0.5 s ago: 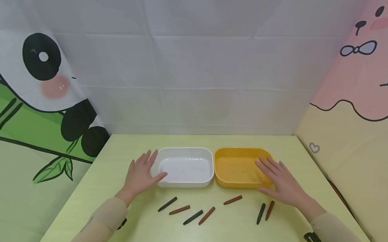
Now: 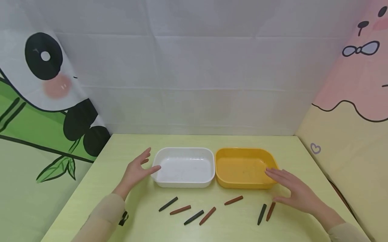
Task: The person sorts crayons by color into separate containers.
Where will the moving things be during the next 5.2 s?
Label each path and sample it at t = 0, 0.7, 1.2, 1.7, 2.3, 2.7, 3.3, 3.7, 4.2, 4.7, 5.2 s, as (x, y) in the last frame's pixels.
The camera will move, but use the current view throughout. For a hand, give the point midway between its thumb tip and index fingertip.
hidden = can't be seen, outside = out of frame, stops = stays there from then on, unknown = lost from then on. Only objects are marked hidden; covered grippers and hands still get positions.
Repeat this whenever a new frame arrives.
brown crayon: (271, 211) (271, 211) (271, 211) (271, 211) (271, 212) (271, 211) (272, 210) (271, 195) (257, 180) (239, 171) (222, 166)
right hand: (263, 186) (269, 201) (266, 206) (265, 207) (266, 208) (265, 210) (266, 208) (265, 195) (252, 181) (234, 171) (217, 166)

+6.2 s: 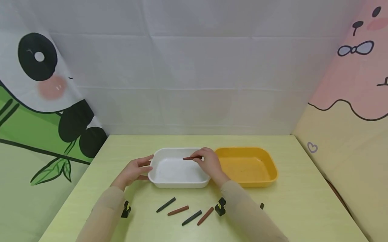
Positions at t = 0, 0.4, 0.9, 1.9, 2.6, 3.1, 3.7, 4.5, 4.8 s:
brown crayon: (192, 158) (190, 159) (187, 158) (186, 169) stops
right hand: (187, 158) (185, 158) (182, 158) (185, 158) (213, 177) (223, 192) (223, 199) (222, 201) (221, 202)

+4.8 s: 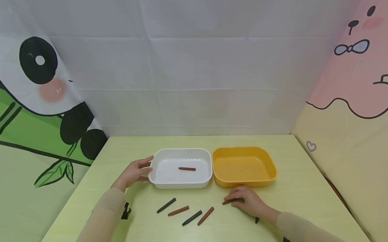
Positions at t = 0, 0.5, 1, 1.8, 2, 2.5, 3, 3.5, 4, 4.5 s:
brown crayon: (232, 200) (232, 201) (229, 199) (214, 187) (211, 183) (201, 172) (193, 165) (188, 161) (186, 163) (187, 171)
right hand: (222, 201) (222, 201) (218, 198) (205, 187) (201, 183) (192, 173) (183, 165) (179, 162) stops

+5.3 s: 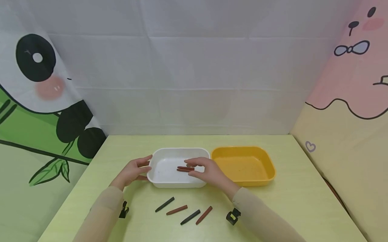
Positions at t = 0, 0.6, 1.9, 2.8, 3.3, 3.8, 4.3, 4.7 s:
brown crayon: (204, 215) (204, 215) (204, 215) (204, 215) (204, 216) (205, 214) (206, 205) (202, 197)
right hand: (181, 167) (192, 179) (197, 212) (197, 214) (197, 216) (199, 213) (200, 203) (196, 197)

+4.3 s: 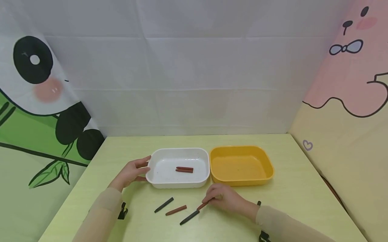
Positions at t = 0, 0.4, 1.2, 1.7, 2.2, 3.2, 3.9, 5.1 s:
brown crayon: (205, 204) (201, 196) (195, 176) (192, 163) (188, 156) (187, 163) stops
right hand: (200, 202) (195, 196) (190, 176) (186, 164) (182, 156) (181, 152) (180, 154) (170, 195)

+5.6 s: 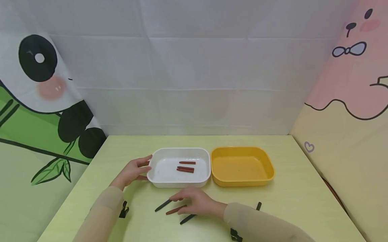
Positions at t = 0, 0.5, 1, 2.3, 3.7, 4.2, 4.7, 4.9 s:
brown crayon: (176, 210) (176, 210) (176, 210) (182, 200) (185, 167) (182, 166) (184, 178) hidden
right hand: (169, 205) (169, 207) (169, 210) (175, 200) (178, 168) (176, 167) (177, 165) (178, 163)

